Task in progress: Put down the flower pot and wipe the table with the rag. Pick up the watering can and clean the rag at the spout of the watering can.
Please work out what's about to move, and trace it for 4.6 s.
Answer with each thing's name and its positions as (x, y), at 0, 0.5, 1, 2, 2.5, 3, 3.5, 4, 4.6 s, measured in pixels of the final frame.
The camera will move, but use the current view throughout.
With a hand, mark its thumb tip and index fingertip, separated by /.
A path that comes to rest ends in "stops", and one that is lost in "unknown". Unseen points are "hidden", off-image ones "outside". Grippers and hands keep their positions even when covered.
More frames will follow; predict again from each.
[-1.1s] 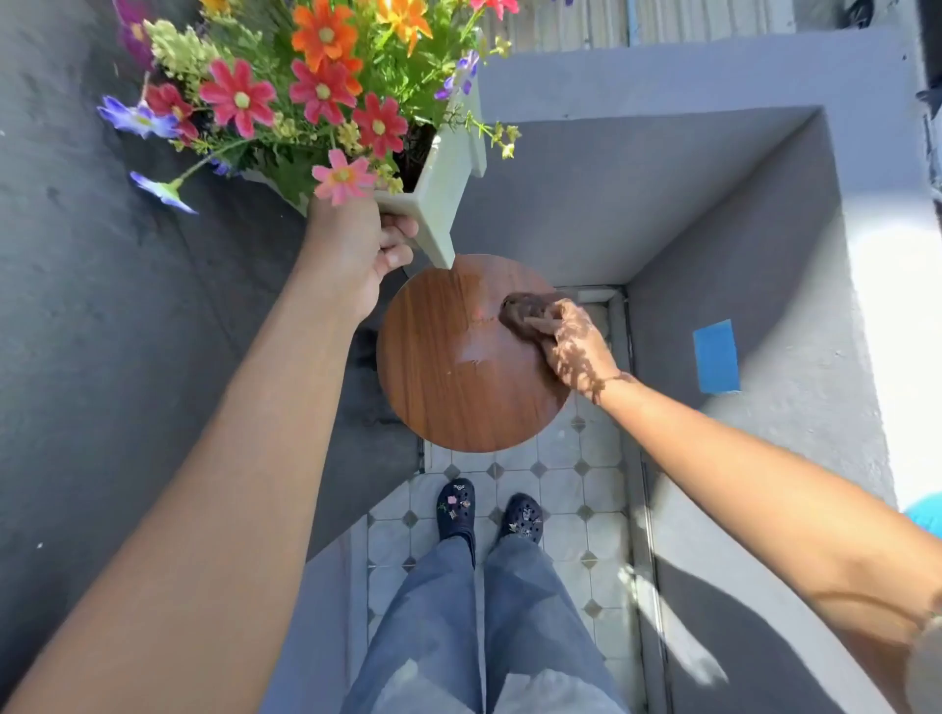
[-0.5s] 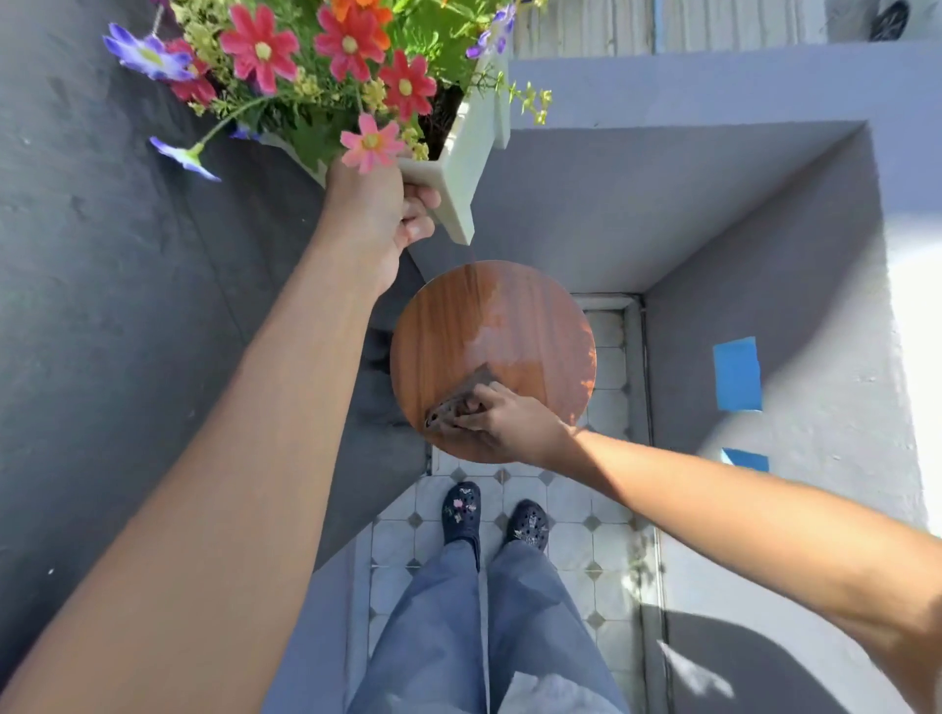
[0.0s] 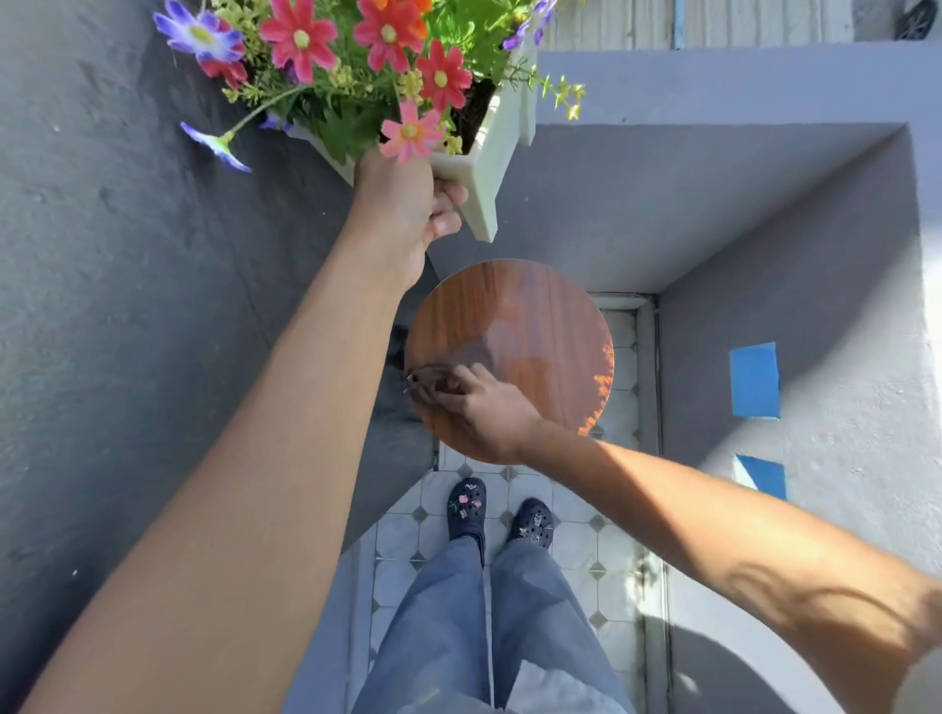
white pot of colorful flowers: (390, 71) (394, 92) (468, 209) (508, 300) (527, 343) stops
brown rag: (442, 380) (492, 271) (533, 363) (621, 458) (684, 525) outside outside outside outside
blue watering can: outside outside outside outside outside outside outside outside (742, 437)
left hand: (410, 170)/(445, 162) (412, 194)/(450, 188) (461, 315)/(484, 322) unknown
right hand: (458, 413)/(433, 388) (487, 299)/(464, 277) (536, 390)/(523, 365) unknown

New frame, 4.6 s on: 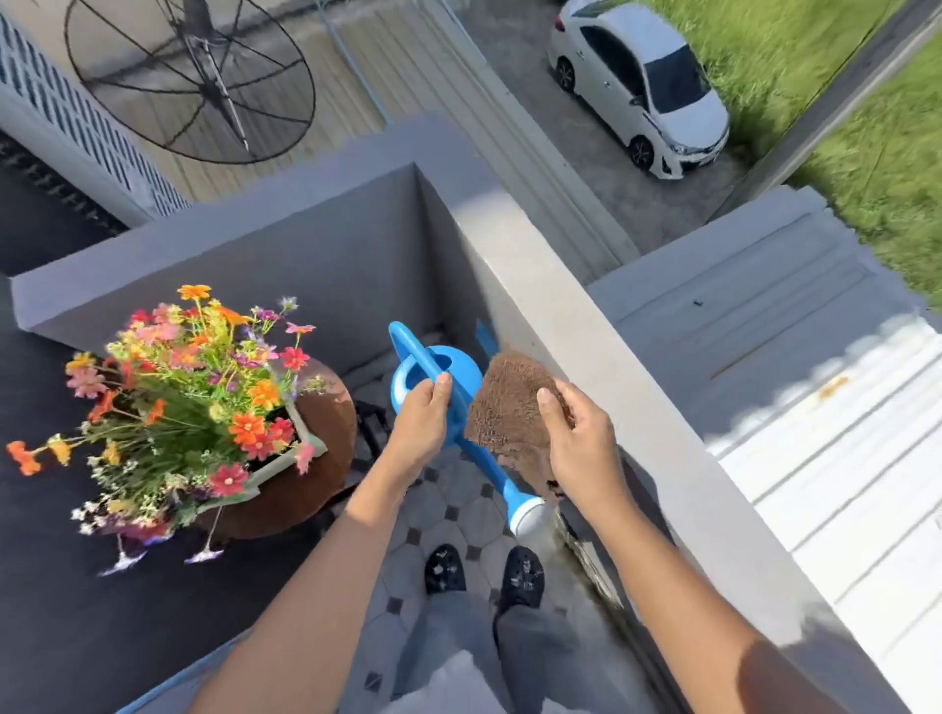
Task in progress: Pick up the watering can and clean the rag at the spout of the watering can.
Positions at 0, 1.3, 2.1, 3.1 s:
brown rag: (515, 415) (465, 450) (445, 441) (451, 439)
blue watering can: (442, 395) (447, 439) (456, 442) (456, 442)
left hand: (443, 370)/(452, 400) (441, 433)/(459, 444) (458, 457)/(446, 440) (446, 446)/(431, 432)
right hand: (541, 388)/(537, 376) (474, 445)/(463, 438) (465, 443)/(462, 450) (468, 441)/(465, 438)

